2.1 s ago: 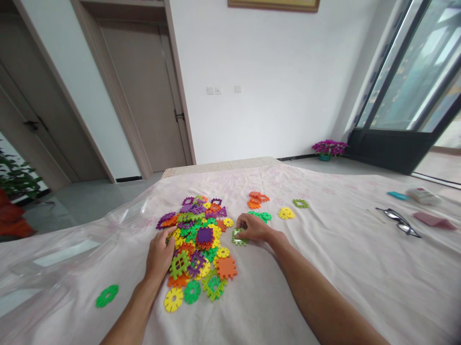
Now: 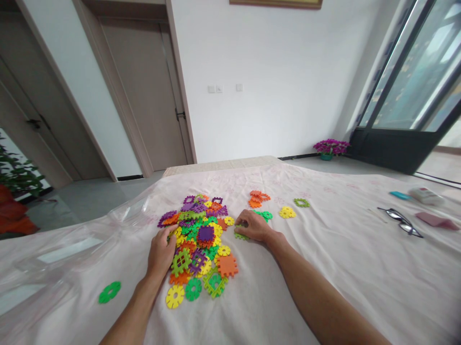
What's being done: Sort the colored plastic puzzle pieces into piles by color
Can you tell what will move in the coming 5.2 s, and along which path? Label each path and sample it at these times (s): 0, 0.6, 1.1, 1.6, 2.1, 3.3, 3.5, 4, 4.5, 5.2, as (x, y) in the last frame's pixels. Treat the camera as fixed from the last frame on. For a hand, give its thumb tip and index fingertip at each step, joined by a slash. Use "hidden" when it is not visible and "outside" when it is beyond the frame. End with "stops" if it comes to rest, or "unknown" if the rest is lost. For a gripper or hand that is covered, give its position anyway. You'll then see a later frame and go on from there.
light green lattice piece: (241, 233) (241, 233) (241, 233) (241, 234) (243, 236) (243, 238) (243, 238) (244, 239) (244, 237) (227, 227)
left hand: (173, 235)/(178, 226) (174, 235)/(178, 226) (173, 235)/(177, 226) (174, 235)/(177, 226) (174, 235)/(177, 226) (174, 235)/(177, 226) (174, 235)/(177, 226) (174, 235)/(177, 226) (174, 235)/(178, 226) (192, 236)/(200, 227)
right hand: (237, 230)/(237, 226) (237, 229)/(237, 226) (236, 231)/(236, 225) (237, 232)/(237, 226) (239, 229)/(240, 228) (238, 235)/(237, 229) (238, 232)/(239, 230) (239, 234)/(240, 232) (243, 247)/(240, 234) (226, 217)/(230, 220)

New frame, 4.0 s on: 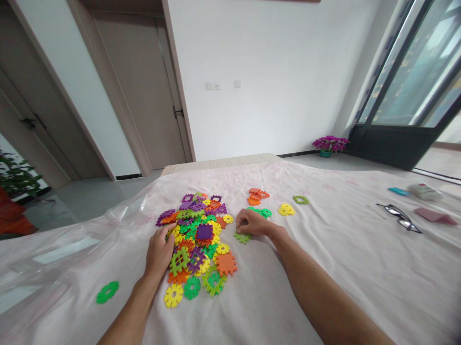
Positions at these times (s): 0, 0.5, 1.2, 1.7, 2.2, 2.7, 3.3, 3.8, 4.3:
light green lattice piece: (243, 237) (243, 235) (224, 226) (204, 245) (257, 197) (286, 196) stops
solid purple square piece: (205, 232) (205, 232) (205, 232) (205, 232) (205, 232) (205, 232) (204, 235) (229, 213) (290, 203)
left hand: (172, 234)/(176, 224) (172, 234)/(176, 225) (190, 235)/(198, 226) (203, 236)/(202, 225) (175, 232)/(179, 225) (172, 232)/(175, 225) (174, 232)/(179, 227) stops
right hand: (238, 232)/(239, 230) (242, 245)/(239, 232) (224, 215)/(229, 218) (208, 234)/(208, 236) (262, 196)/(260, 195) (274, 200)/(273, 195) (206, 246)/(200, 232) (231, 212)/(227, 206) (297, 198)/(294, 195)

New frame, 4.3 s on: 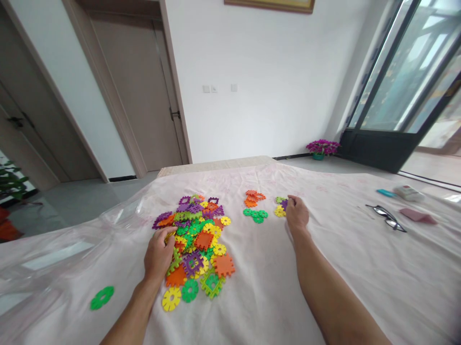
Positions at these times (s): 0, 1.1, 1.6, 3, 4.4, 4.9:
solid purple square piece: (285, 204) hidden hidden (303, 214) stops
yellow round piece: (225, 220) (225, 220) (225, 220) (236, 217) (255, 212) (255, 212)
right hand: (292, 200)/(289, 197) (287, 204)/(291, 208) (285, 203)/(287, 208) (239, 213)/(234, 211) (225, 230)/(221, 215) (219, 225)/(213, 214)

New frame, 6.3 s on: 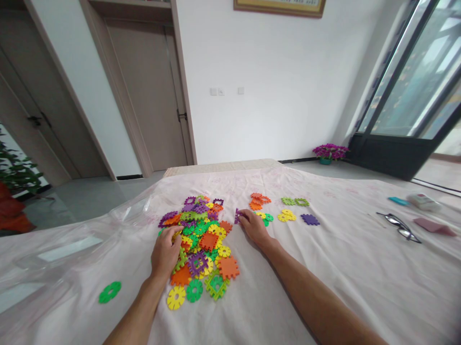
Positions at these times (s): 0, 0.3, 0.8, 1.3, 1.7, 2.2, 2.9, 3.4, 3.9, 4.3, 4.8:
purple lattice piece: (238, 217) (245, 210) (285, 204) (298, 213) stops
solid orange square piece: (226, 227) (226, 227) (226, 227) (226, 227) (226, 227) (226, 227) (226, 227) (226, 227) (229, 228) (237, 219) (239, 218)
right hand: (241, 216)/(238, 219) (248, 210)/(245, 211) (289, 201)/(286, 198) (277, 207)/(269, 202) (243, 223)/(238, 221) (244, 222)/(239, 221) (244, 221)/(240, 222) (230, 236)/(224, 229) (232, 234)/(229, 226) (241, 224)/(237, 215) (246, 220)/(240, 214)

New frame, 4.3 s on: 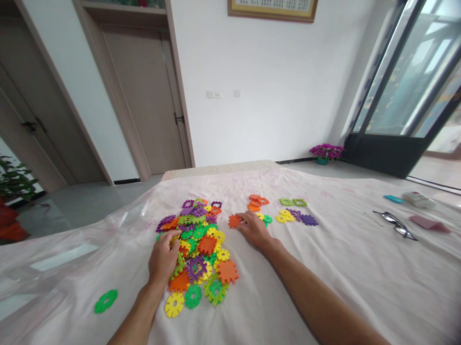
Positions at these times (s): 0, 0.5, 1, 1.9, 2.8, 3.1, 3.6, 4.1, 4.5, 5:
right hand: (240, 226)/(235, 218) (244, 222)/(239, 217) (249, 221)/(242, 212) (247, 221)/(241, 213) stops

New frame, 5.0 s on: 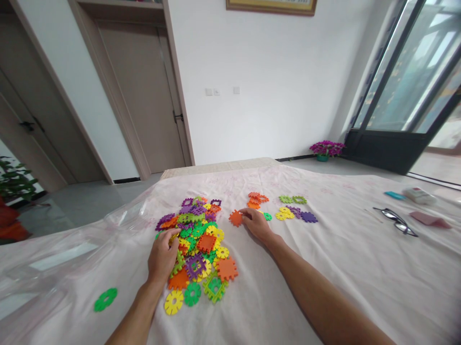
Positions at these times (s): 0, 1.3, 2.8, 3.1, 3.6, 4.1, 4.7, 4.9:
solid orange square piece: (236, 218) (236, 219) (245, 207) (255, 200) stops
right hand: (245, 218)/(239, 214) (245, 218)/(238, 215) (253, 208)/(251, 202) (262, 204)/(262, 199) (268, 203)/(267, 199) (266, 207)/(264, 200) (252, 216)/(248, 213) (253, 215)/(250, 215)

